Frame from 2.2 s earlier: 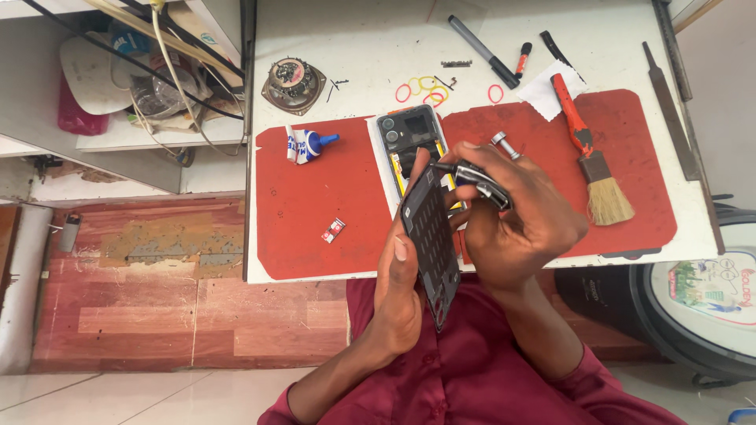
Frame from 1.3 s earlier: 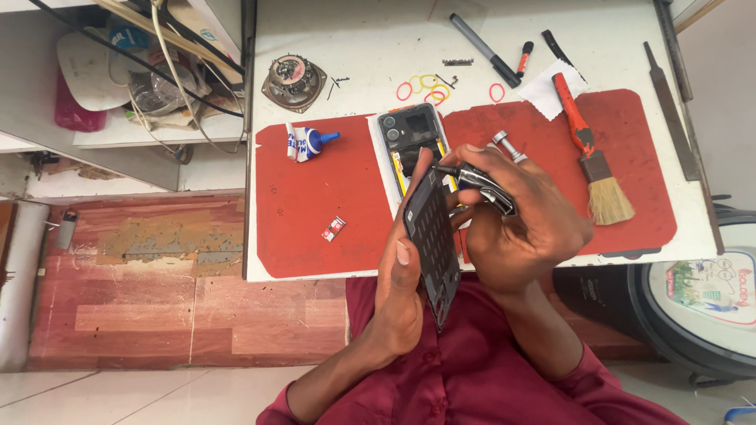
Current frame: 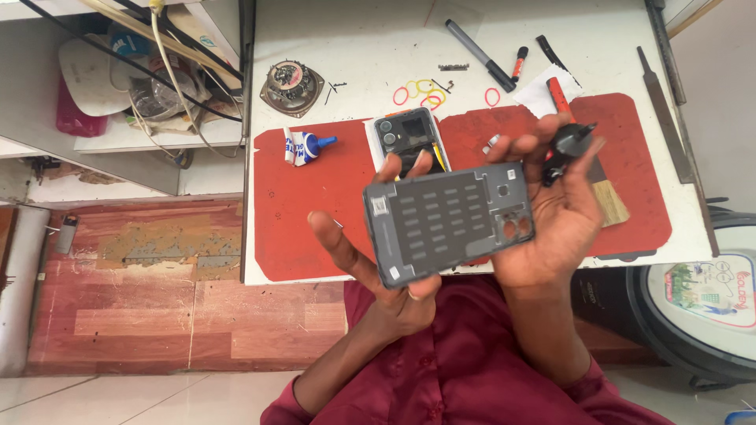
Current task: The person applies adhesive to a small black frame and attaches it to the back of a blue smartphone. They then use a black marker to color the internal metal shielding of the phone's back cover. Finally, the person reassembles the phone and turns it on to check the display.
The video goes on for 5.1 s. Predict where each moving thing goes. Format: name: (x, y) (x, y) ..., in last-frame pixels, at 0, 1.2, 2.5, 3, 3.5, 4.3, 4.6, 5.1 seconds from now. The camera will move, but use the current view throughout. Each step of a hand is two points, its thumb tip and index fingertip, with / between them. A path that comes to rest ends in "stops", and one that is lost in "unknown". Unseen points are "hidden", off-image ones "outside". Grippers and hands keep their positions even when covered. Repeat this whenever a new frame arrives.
blue phone back cover with dark inner side: (449, 222) (413, 200) (407, 201) (408, 201) (408, 203) (404, 212) (405, 215) (409, 219)
black adhesive tube: (565, 151) (412, 260) (402, 261) (410, 258) (411, 262) (419, 244) (426, 234) (434, 230)
left hand: (431, 284)/(314, 210) (388, 177)/(422, 130) (387, 181)/(418, 128) (384, 177)/(418, 128) (381, 182)/(415, 134) (370, 168)/(418, 132) (370, 169)/(421, 132) (371, 175)/(421, 135)
right hand: (603, 150)/(568, 120) (386, 251)/(388, 221) (375, 261)/(387, 223) (386, 250)/(394, 218) (390, 245)/(394, 219) (394, 236)/(406, 207) (410, 220)/(413, 197) (417, 217)/(418, 194)

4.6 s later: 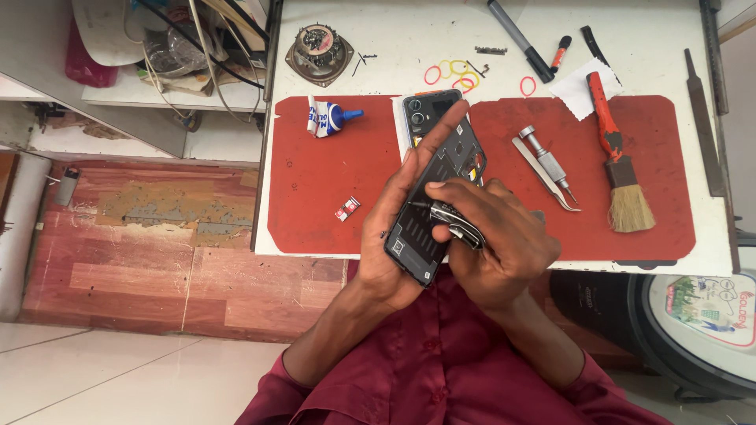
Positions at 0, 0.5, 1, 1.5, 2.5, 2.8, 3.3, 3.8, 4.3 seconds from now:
blue phone back cover with dark inner side: (433, 201) (436, 206) (441, 208) (443, 210) (447, 214) (448, 213) (445, 215) stops
black adhesive tube: (455, 223) (464, 219) (469, 215) (474, 211) (498, 200) (492, 197) (492, 194) (496, 191) (498, 187)
left hand: (403, 150)/(458, 115) (403, 156)/(458, 119) (407, 149)/(466, 119) (406, 154)/(467, 123) (411, 155)/(473, 125) (408, 158)/(471, 129) (406, 161)/(466, 131) (408, 175)/(459, 138) (422, 180)/(457, 129)
right hand: (440, 207)/(444, 183) (446, 204)/(451, 180) (450, 197)/(459, 174) (470, 184)/(466, 165) (476, 181)/(493, 161) (485, 179)/(486, 158) (477, 176)/(483, 154) (481, 171)/(490, 152) (485, 168)/(495, 145)

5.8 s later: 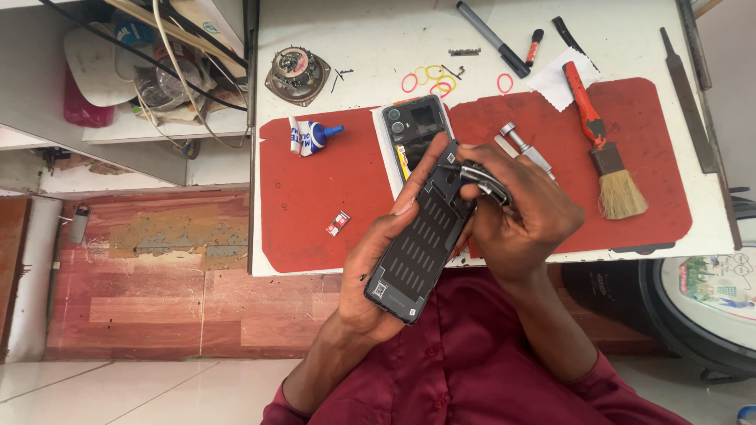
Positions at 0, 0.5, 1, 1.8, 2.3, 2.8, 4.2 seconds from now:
blue phone back cover with dark inner side: (423, 236) (424, 237) (425, 238) (426, 238) (420, 234) (376, 216) (170, 202)
black adhesive tube: (484, 182) (489, 177) (498, 165) (491, 178) (547, 163) (514, 152) (272, 212)
left hand: (405, 207)/(437, 145) (406, 211)/(434, 150) (410, 208)/(440, 150) (411, 206)/(439, 148) (383, 199)/(424, 144) (385, 224)/(362, 145) (282, 241)/(245, 193)
right hand: (473, 166)/(473, 142) (476, 163)/(478, 142) (484, 155)/(491, 133) (474, 162)/(480, 141) (522, 167)/(527, 141) (529, 154)/(530, 139) (487, 185)/(474, 163)

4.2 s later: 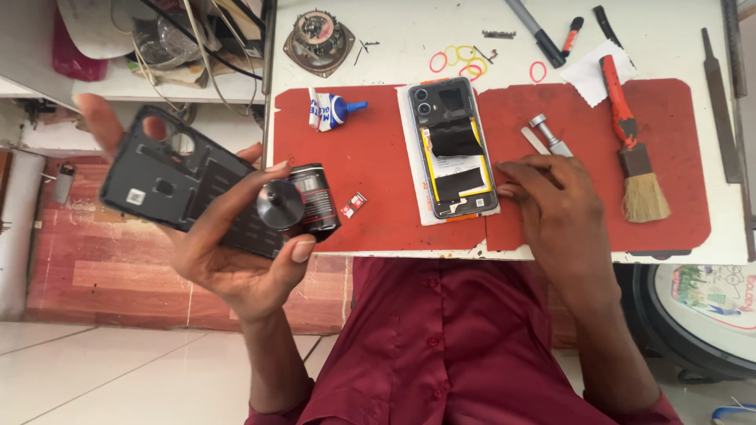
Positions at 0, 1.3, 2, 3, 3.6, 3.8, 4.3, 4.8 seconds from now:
blue phone back cover with dark inner side: (195, 183) (377, 60) (369, 61) (384, 60) (405, 37) (424, 28) outside (439, 17)
black adhesive tube: (302, 201) (473, 133) (469, 140) (472, 136) (482, 116) (499, 116) (703, 71) (697, 58)
black nozzle cap: hidden (574, 85) (563, 104) (531, 97) (535, 70) (563, 56) outside outside
left hand: (313, 233)/(273, 177) (504, 147)/(481, 84) (481, 154)/(468, 96) (489, 141)/(471, 82) (502, 111)/(489, 58) (521, 113)/(505, 57) (510, 64)/outside outside
right hand: (518, 186)/(508, 162) (582, 82)/(564, 65) (560, 96)/(559, 80) (529, 91)/(528, 61) (532, 92)/(531, 13) (549, 92)/outside (708, 26)/outside (678, 3)/outside

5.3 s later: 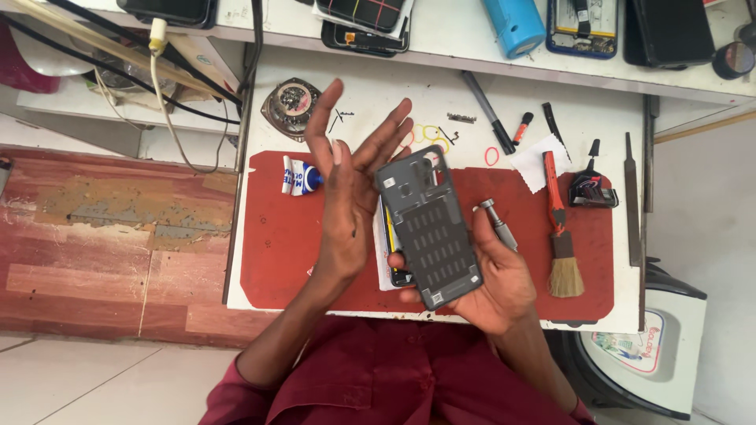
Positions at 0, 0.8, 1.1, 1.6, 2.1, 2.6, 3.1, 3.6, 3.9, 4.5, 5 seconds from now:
blue phone back cover with dark inner side: (429, 228) (481, 207) (493, 211) (512, 192) (452, 172) (435, 183) (436, 185) (433, 186) (430, 185) (421, 187) (422, 185)
smartphone body with exposed battery: (395, 242) (395, 242) (430, 219) (421, 191) (413, 189) (433, 188) (435, 190) (432, 190) (430, 190) (421, 192) (422, 189)
blue and white glue tube: (302, 177) (311, 175) (316, 165) stops
white and orange paper packet: hidden hidden (410, 159) (392, 134) (393, 123) stops
left hand: (330, 149)/(342, 97) (403, 162)/(397, 160) (416, 174)/(414, 154) (416, 202)/(378, 149) (402, 195)/(378, 148) (378, 174)/(386, 144) (382, 171)/(394, 145) (393, 175)/(391, 145) (393, 176)/(389, 144) (383, 175)/(380, 148) (385, 175)/(380, 148)
right hand: (489, 211)/(421, 207) (520, 230)/(474, 179) (529, 233)/(483, 181) (498, 225)/(527, 162) (437, 203)/(477, 144) (414, 217)/(461, 157) (412, 220)/(459, 160) (408, 221)/(455, 161) (405, 222)/(453, 163) (398, 224)/(431, 161) (397, 227)/(413, 172)

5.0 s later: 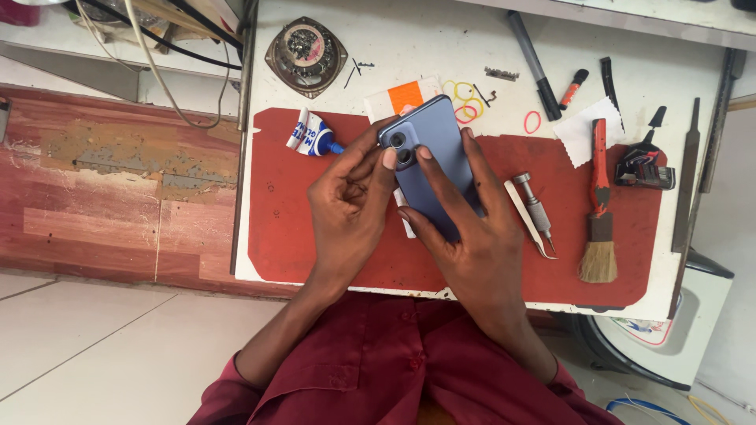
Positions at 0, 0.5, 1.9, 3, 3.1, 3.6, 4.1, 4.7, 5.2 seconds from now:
blue phone back cover with dark inner side: (433, 171) (432, 173) (450, 215) (455, 207) (451, 202) (439, 178) (438, 182) (440, 194) (446, 193)
smartphone body with exposed battery: (433, 171) (432, 173) (450, 215) (455, 207) (451, 202) (439, 178) (438, 182) (440, 194) (446, 193)
left hand: (390, 158)/(387, 121) (389, 160)/(383, 125) (405, 172)/(409, 137) (438, 202)/(418, 131) (431, 199)/(411, 128) (420, 177)/(389, 112) (420, 180)/(389, 115) (419, 184)/(394, 115) (411, 172)/(400, 115)
right hand: (401, 216)/(423, 158) (401, 214)/(418, 158) (469, 161)/(459, 134) (473, 150)/(460, 119) (458, 169)/(465, 112) (411, 211)/(471, 127) (430, 198)/(474, 130) (463, 182)/(467, 149) (470, 180)/(474, 149)

